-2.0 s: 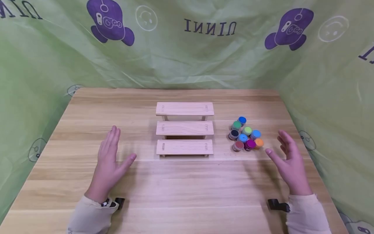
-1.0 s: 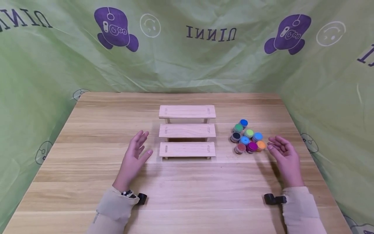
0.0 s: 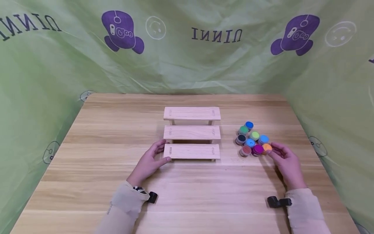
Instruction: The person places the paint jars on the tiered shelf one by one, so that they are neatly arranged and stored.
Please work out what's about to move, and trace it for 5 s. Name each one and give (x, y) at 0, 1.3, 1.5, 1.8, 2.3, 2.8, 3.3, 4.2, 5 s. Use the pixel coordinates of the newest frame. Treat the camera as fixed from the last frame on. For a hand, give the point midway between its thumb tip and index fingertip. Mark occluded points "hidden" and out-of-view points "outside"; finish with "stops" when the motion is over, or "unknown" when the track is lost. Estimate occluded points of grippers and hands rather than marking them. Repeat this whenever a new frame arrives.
orange-lidded paint jar: (266, 149) (270, 147) (270, 147) (270, 146) (264, 142) (257, 139) (249, 137) (231, 136) (217, 135)
right hand: (270, 146) (273, 146) (273, 145) (272, 144) (266, 141) (259, 138) (250, 136) (232, 135) (218, 134)

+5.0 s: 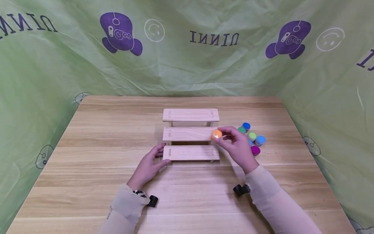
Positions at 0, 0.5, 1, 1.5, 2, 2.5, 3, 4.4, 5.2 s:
orange-lidded paint jar: (217, 135) (212, 132) (206, 125) (201, 118) (195, 114) (188, 112) (182, 112) (172, 112) (172, 112)
right hand: (217, 135) (212, 130) (205, 124) (201, 118) (194, 113) (188, 111) (181, 111) (171, 110) (181, 110)

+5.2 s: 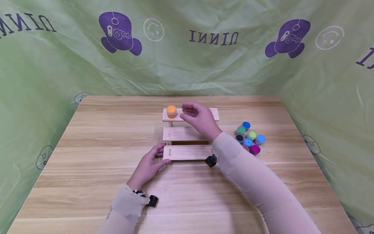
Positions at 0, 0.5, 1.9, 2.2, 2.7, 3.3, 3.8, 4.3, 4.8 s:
right hand: (180, 110) (193, 112) (231, 117) (240, 118) (252, 119) (261, 120) (266, 125) (266, 131) (263, 135)

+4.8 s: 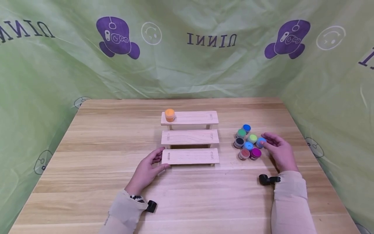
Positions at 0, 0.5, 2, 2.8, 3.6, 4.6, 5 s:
light-blue-lidded paint jar: (261, 142) (261, 142) (266, 139) (268, 135) (268, 131) (261, 128) (258, 127)
right hand: (264, 137) (261, 139) (265, 136) (269, 133) (269, 129) (263, 126) (259, 126)

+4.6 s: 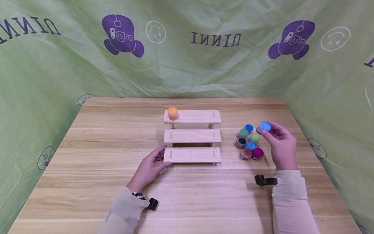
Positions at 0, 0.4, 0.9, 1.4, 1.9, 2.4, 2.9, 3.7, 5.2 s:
light-blue-lidded paint jar: (264, 128) (261, 127) (256, 126) (250, 127) (243, 128) (239, 130) (232, 132) (219, 137) (209, 132)
right hand: (265, 126) (262, 125) (257, 125) (250, 125) (244, 127) (239, 128) (231, 131) (220, 136) (208, 131)

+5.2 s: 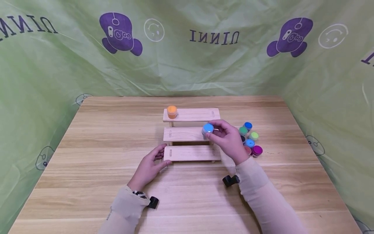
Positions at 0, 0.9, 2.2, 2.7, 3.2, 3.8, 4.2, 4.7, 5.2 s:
light-blue-lidded paint jar: (208, 130) (201, 119) (195, 112) stops
right hand: (207, 129) (200, 118) (194, 110) (194, 110) (195, 109) (208, 116) (220, 119) (230, 122) (238, 127)

